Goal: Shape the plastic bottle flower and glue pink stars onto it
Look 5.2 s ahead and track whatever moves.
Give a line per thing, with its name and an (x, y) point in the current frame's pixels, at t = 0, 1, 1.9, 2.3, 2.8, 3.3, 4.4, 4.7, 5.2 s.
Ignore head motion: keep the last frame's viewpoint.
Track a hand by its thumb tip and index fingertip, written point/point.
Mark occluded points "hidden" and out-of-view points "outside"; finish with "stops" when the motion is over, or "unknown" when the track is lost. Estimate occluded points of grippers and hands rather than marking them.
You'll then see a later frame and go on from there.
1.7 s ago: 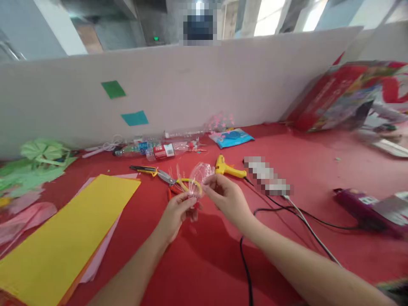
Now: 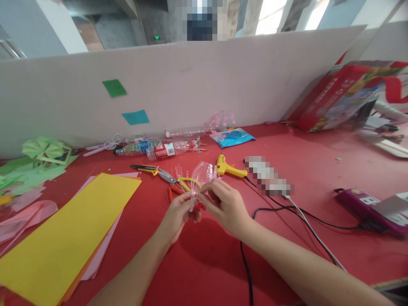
left hand: (201, 198)/(200, 200) (197, 195)/(197, 198) (195, 193)/(197, 193) (196, 193)/(197, 193) (197, 194)/(195, 196) (194, 194)/(195, 194) (197, 195)/(198, 194) (197, 195)/(199, 194) (198, 196)/(199, 197)
right hand: (204, 195)/(201, 196) (201, 199)/(194, 204) (204, 191)/(198, 188) (203, 194)/(196, 191) (203, 196)/(195, 198) (200, 198)/(195, 200) (206, 190)/(198, 187) (205, 193)/(197, 190) (204, 197)/(198, 198)

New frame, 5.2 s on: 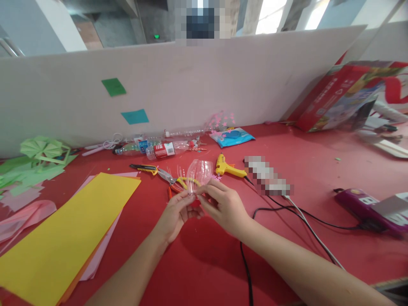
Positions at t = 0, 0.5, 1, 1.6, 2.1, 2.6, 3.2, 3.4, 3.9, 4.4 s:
right hand: (203, 196)/(198, 198) (204, 196)/(198, 202) (205, 193)/(198, 192) (205, 191)/(197, 188) (206, 190)/(199, 188) (207, 190)/(201, 179) (208, 188)/(201, 181) (209, 187)/(203, 181) (206, 187)/(200, 183) (204, 193)/(203, 196)

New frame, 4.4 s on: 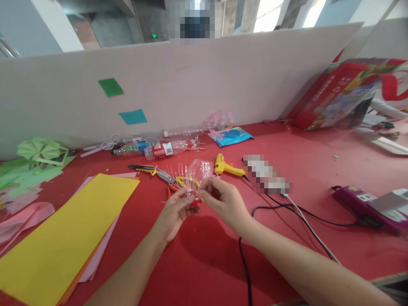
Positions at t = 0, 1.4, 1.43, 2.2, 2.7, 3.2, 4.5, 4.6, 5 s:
right hand: (202, 192)/(201, 196) (201, 199)/(192, 197) (202, 198)/(193, 196) (203, 190)/(197, 185) (200, 195)/(196, 197) (199, 199)/(195, 207) (201, 191)/(196, 188) (201, 192)/(196, 189) (200, 197)/(195, 197)

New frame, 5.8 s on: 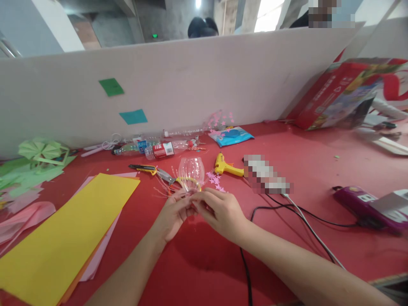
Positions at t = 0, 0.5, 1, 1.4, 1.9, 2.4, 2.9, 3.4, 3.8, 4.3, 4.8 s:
right hand: (198, 201)/(192, 203) (205, 191)/(197, 187) (202, 192)/(196, 184) (203, 191)/(198, 184) (201, 192)/(197, 182) (205, 186)/(207, 184) (204, 188)/(200, 182) (200, 194)/(196, 181) (200, 196)/(197, 195) (201, 198)/(195, 202) (201, 197)/(197, 199)

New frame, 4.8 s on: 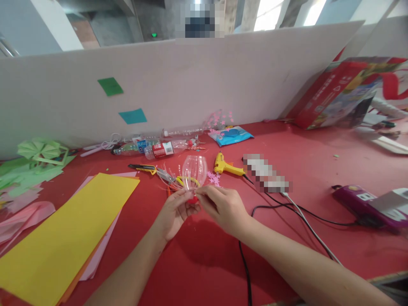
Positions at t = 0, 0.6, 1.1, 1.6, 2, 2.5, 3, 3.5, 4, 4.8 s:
right hand: (201, 196)/(197, 198) (205, 191)/(198, 182) (203, 192)/(199, 189) (200, 197)/(193, 200) (201, 195)/(196, 198) (208, 187)/(201, 184) (206, 187)/(199, 182) (200, 194)/(195, 192) (199, 200)/(196, 207) (205, 190)/(197, 185)

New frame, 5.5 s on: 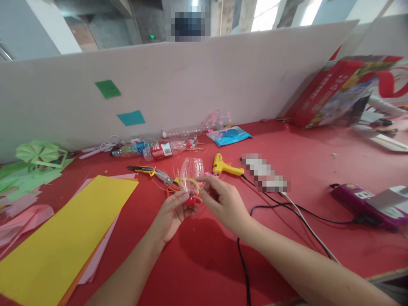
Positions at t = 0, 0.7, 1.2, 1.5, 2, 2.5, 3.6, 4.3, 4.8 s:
right hand: (202, 190)/(194, 184) (201, 192)/(195, 190) (200, 194)/(196, 195) (199, 197)/(194, 199) (199, 195)/(194, 197) (201, 192)/(196, 190) (202, 188)/(198, 184) (200, 198)/(194, 199) (197, 199)/(193, 203)

